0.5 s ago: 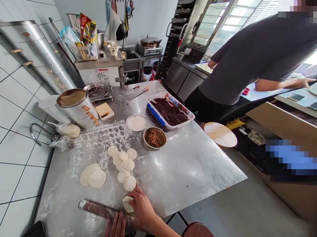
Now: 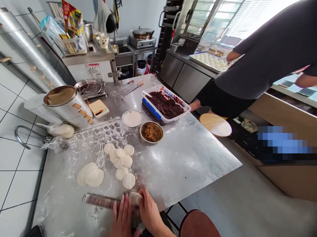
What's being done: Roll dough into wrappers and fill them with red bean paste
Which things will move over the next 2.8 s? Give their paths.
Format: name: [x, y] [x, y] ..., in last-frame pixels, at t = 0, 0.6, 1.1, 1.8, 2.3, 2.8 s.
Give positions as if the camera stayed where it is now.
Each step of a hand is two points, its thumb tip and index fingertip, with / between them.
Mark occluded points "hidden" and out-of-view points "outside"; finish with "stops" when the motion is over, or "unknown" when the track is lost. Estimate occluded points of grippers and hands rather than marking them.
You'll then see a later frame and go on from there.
rolling pin: [113, 203] [120, 219] [122, 199] [120, 212] [117, 197] [116, 220]
dough disc: [135, 198] [140, 199] [143, 191] [95, 179] stops
dough disc: [129, 180] [129, 180] [129, 180] [125, 183] [130, 191] [135, 198]
left hand: [135, 212]/[133, 198] [142, 215]/[143, 204] [144, 209]/[142, 194] [134, 212]/[134, 203] [133, 207]/[127, 190] [134, 209]/[135, 200]
right hand: [141, 192]/[137, 190] [147, 193]/[143, 195] [151, 198]/[144, 189] [125, 178]/[125, 171] [132, 193]/[129, 195] [140, 188]/[136, 191]

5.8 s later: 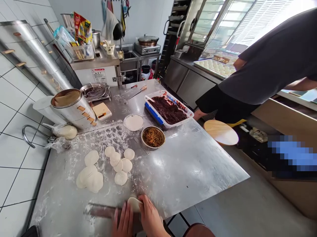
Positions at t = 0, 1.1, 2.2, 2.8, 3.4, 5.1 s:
rolling pin: [118, 213] hidden hidden [116, 204] [125, 198] [112, 216]
dough disc: [134, 204] [136, 206] [96, 166] stops
dough disc: [115, 159] [115, 159] [121, 201] hidden hidden [102, 174]
dough disc: [109, 151] [109, 151] [109, 151] [109, 151] [109, 151] [112, 160]
right hand: [141, 196]/[136, 197] [146, 201]/[140, 199] [123, 195]/[118, 189] [136, 199]/[133, 202] [140, 195]/[136, 195] [111, 168]/[110, 164]

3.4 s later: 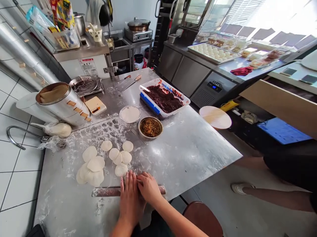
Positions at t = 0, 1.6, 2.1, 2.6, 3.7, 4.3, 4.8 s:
rolling pin: [129, 192] [117, 210] [118, 208] [129, 194] [121, 210] [122, 199] [121, 204]
dough disc: [106, 145] [112, 156] [135, 197] hidden [109, 189] [98, 180] [98, 180]
dough disc: [114, 154] [114, 154] [114, 154] [114, 154] [114, 154] [124, 174] [134, 193]
left hand: [144, 204]/[136, 186] [125, 209]/[125, 201] [134, 207]/[131, 196] [141, 208]/[136, 191] [139, 218]/[135, 206] [136, 205]/[126, 189] [139, 212]/[134, 195]
right hand: [142, 187]/[139, 188] [111, 164]/[110, 161] [140, 191]/[135, 189] [141, 189]/[137, 189] [118, 178]/[115, 175] [133, 193]/[128, 196] [139, 192]/[136, 194]

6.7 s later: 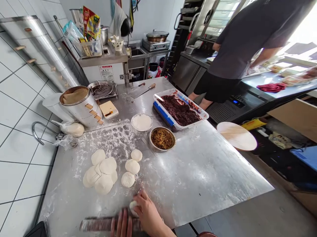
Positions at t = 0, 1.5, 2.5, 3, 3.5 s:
rolling pin: [115, 225] [130, 216] [129, 209] [126, 208] hidden
dough disc: [134, 207] [149, 206] [108, 170] stops
dough disc: [128, 179] [128, 179] [141, 203] [142, 198] [151, 215]
left hand: [133, 217]/[132, 209] [148, 220]/[147, 206] [141, 212]/[136, 198] [147, 218]/[144, 198] unknown
right hand: [138, 200]/[131, 197] [159, 209]/[151, 201] [142, 201]/[138, 202] [148, 203]/[145, 204] [159, 201]/[153, 203]

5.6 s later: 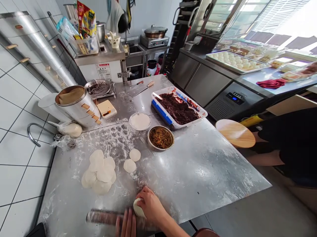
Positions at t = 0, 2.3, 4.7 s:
dough disc: [139, 207] [112, 176] [112, 176]
dough disc: [130, 166] [132, 204] [108, 159]
dough disc: [135, 155] [135, 155] [134, 201]
left hand: [140, 219]/[140, 208] [131, 212]/[129, 199] [133, 215]/[135, 207]
right hand: [141, 200]/[139, 203] [137, 193]/[132, 191] [138, 195]/[134, 193]

